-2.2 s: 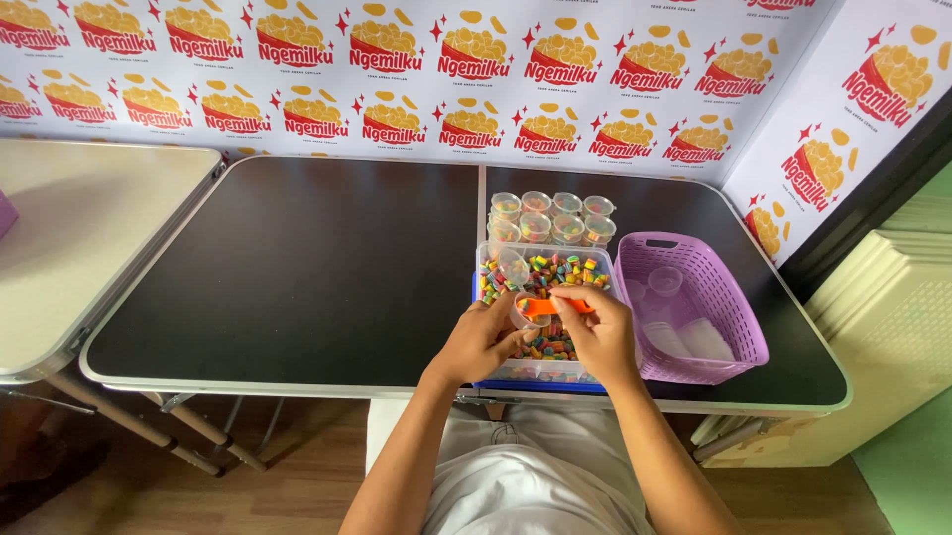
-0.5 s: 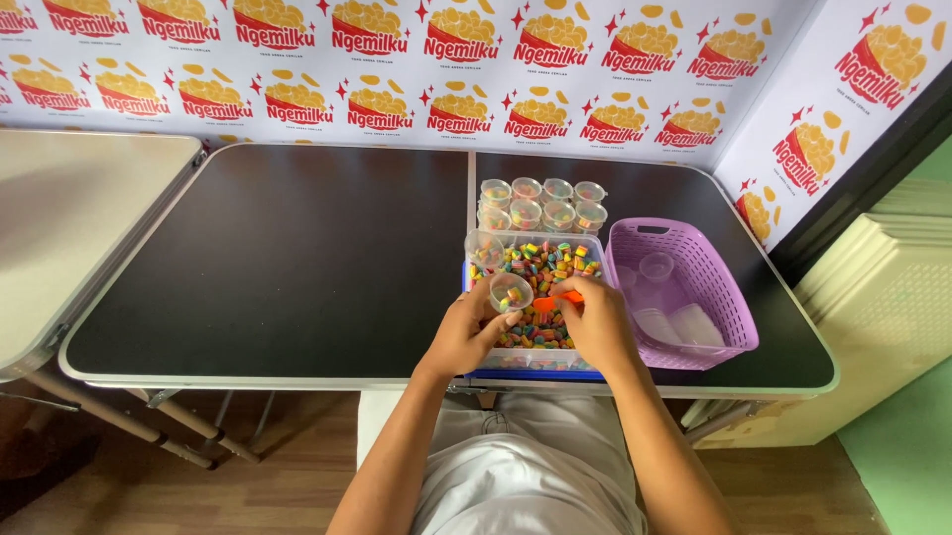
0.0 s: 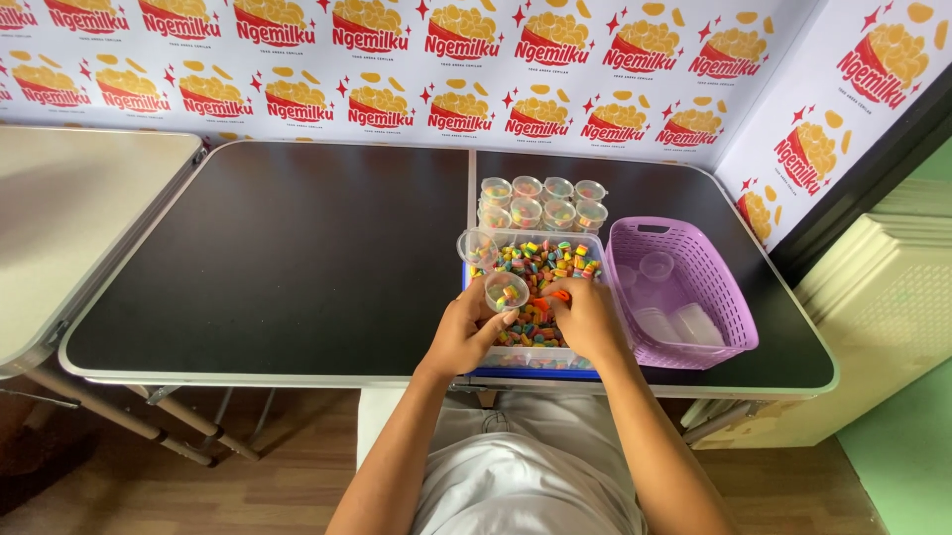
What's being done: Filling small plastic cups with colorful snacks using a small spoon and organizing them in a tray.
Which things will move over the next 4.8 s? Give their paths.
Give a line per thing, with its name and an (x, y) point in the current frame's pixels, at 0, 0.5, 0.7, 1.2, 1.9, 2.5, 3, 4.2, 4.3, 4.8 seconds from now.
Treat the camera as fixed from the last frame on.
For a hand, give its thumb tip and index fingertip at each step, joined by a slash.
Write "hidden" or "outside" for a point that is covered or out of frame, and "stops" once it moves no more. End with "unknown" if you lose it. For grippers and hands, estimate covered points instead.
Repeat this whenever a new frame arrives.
left hand: (509, 316)/(511, 285) (512, 315)/(512, 284) (512, 316)/(513, 284) (515, 316)/(515, 285) (515, 317)/(516, 287) (525, 330)/(520, 298) (521, 328)/(520, 289) stops

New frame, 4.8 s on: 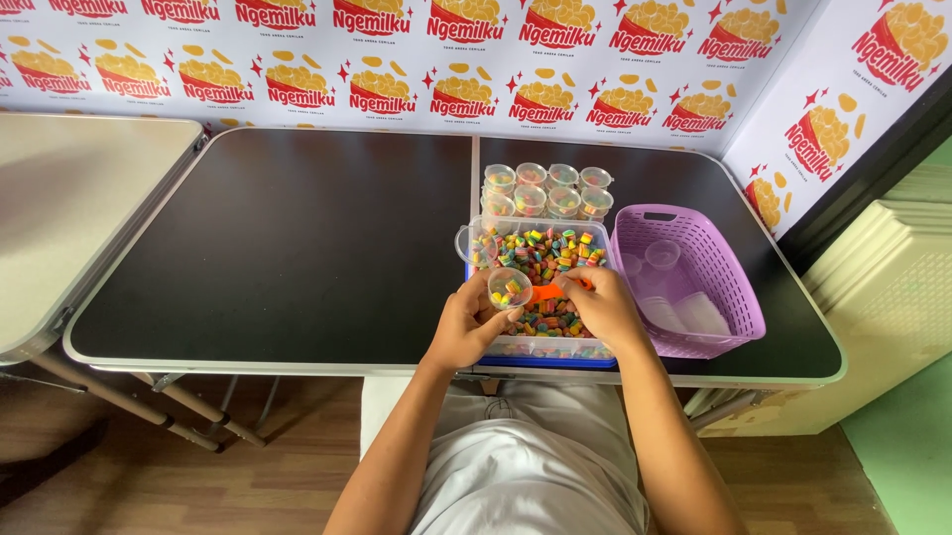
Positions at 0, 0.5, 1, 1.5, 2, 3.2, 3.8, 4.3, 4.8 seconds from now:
small orange plastic spoon: (555, 290) (563, 286) (568, 281) (546, 287) (556, 278) (559, 288) (554, 291) (551, 290) (566, 272)
right hand: (563, 281)/(555, 282) (573, 273)/(564, 277) (582, 267)/(571, 268) (559, 288)/(550, 276) (567, 279)/(559, 270) (568, 281)/(560, 280) (550, 290)/(543, 289) (562, 285)/(552, 287) (583, 269)/(571, 273)

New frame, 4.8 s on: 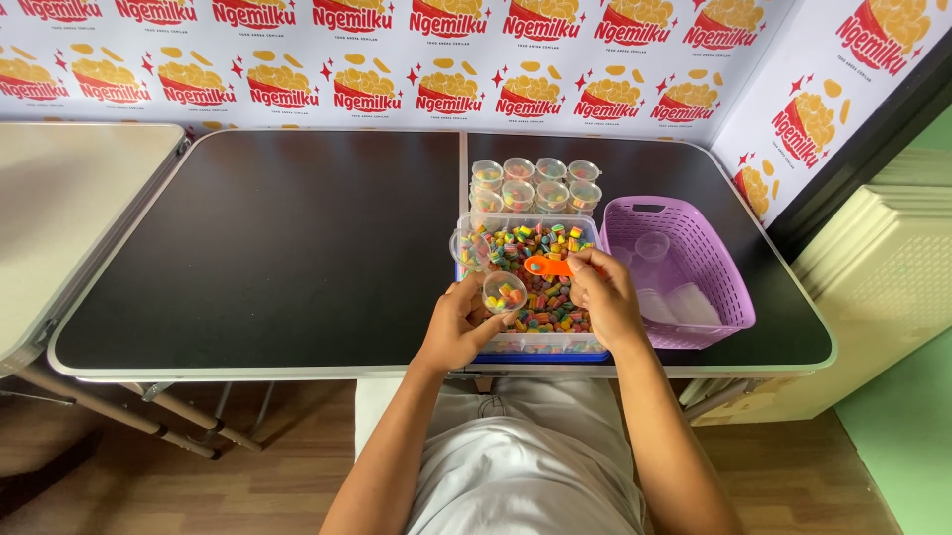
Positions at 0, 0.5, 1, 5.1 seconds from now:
small orange plastic spoon: (555, 267) (532, 283) (547, 283) (623, 319)
right hand: (571, 263)/(560, 268) (542, 284)/(537, 279) (557, 278)/(550, 281) unknown

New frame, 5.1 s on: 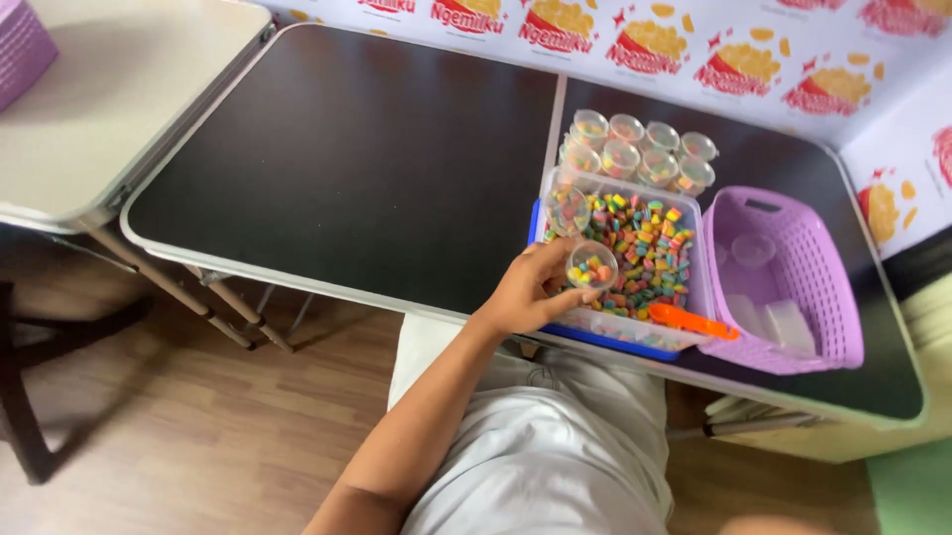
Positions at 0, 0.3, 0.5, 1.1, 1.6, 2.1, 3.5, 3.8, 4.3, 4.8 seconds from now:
clear plastic cup with hinged lid: (591, 269) (591, 259) (593, 265) (587, 265) (587, 267) (637, 270) (634, 312) (638, 319) (627, 305) (631, 311)
left hand: (595, 294)/(595, 247) (594, 284)/(602, 236) (596, 288)/(601, 242) (593, 292)/(596, 264) (598, 289)/(569, 290) (606, 285)/(606, 246) (615, 322)/(614, 291) (622, 331)/(620, 301) (615, 319)/(597, 295) (614, 325)/(607, 299)

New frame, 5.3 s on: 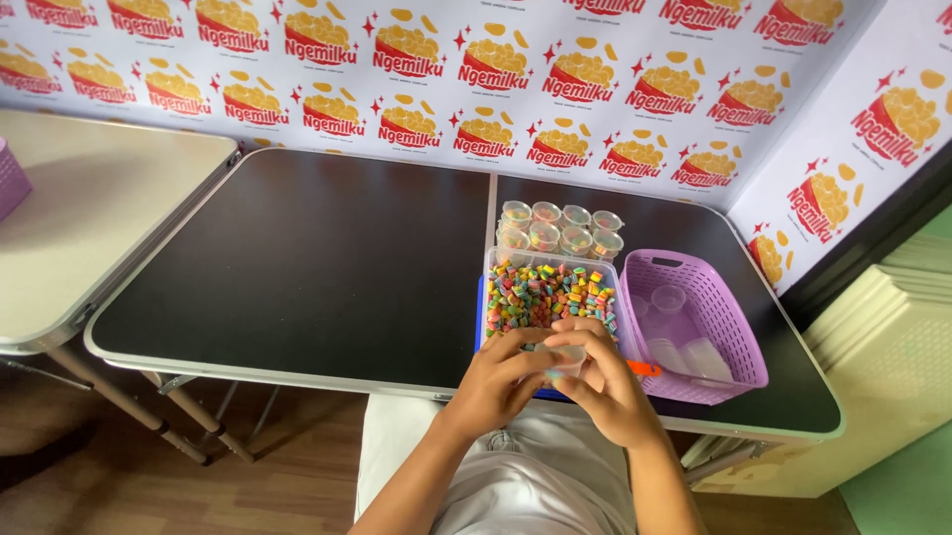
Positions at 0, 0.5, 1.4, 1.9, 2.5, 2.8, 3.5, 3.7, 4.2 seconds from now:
small orange plastic spoon: (638, 367) (638, 367) (638, 367) (638, 367) (638, 367) (638, 367) (638, 367) (638, 367) (616, 365)
clear plastic cup with hinged lid: (559, 360) (525, 246) (514, 239) stops
clear plastic cup with hinged lid: (668, 299) (668, 299) (668, 299) (668, 299) (668, 299) (680, 289) (542, 349) (535, 348) (501, 334)
left hand: (548, 374)/(563, 360) (517, 350)/(512, 326) (514, 352)/(512, 335) (519, 354)/(523, 351) (514, 352)/(519, 355) (514, 351)/(520, 355) (534, 378)/(523, 332) (531, 370)/(519, 335) (513, 350)/(486, 329)
right hand: (563, 382)/(547, 347) (522, 270)/(544, 260) (509, 247)/(514, 241) (595, 245)/(594, 237) (673, 319)/(665, 299) (687, 314)/(682, 299) (534, 372)/(527, 368) (532, 374)/(521, 367) (637, 370)/(634, 364)

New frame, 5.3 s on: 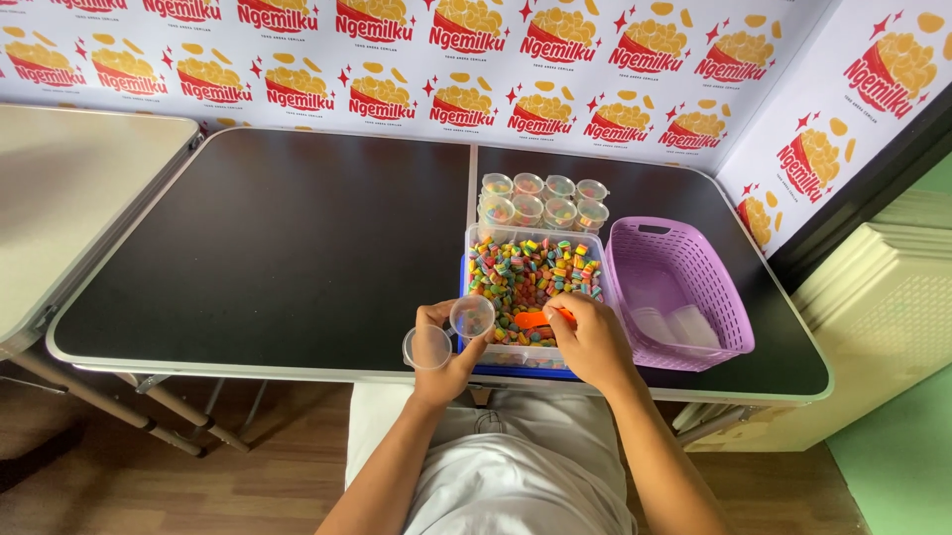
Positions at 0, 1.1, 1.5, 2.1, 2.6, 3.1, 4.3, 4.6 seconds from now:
clear plastic cup with hinged lid: (472, 317) (468, 312) (475, 312) (490, 327) (490, 331) (493, 339) (485, 338) (486, 334)
left hand: (496, 330)/(460, 313) (487, 327)/(458, 297) (493, 331)/(466, 300) (508, 343)/(481, 304) (501, 345)/(489, 315) (504, 356)/(495, 321) (501, 359)/(480, 323) (503, 357)/(481, 323)
right hand: (550, 311)/(542, 317) (549, 317)/(545, 334) (552, 315)/(546, 329) (551, 312)/(547, 332) (549, 311)/(554, 330) (531, 320)/(531, 334) (550, 298)/(545, 296) (543, 304)/(536, 306)

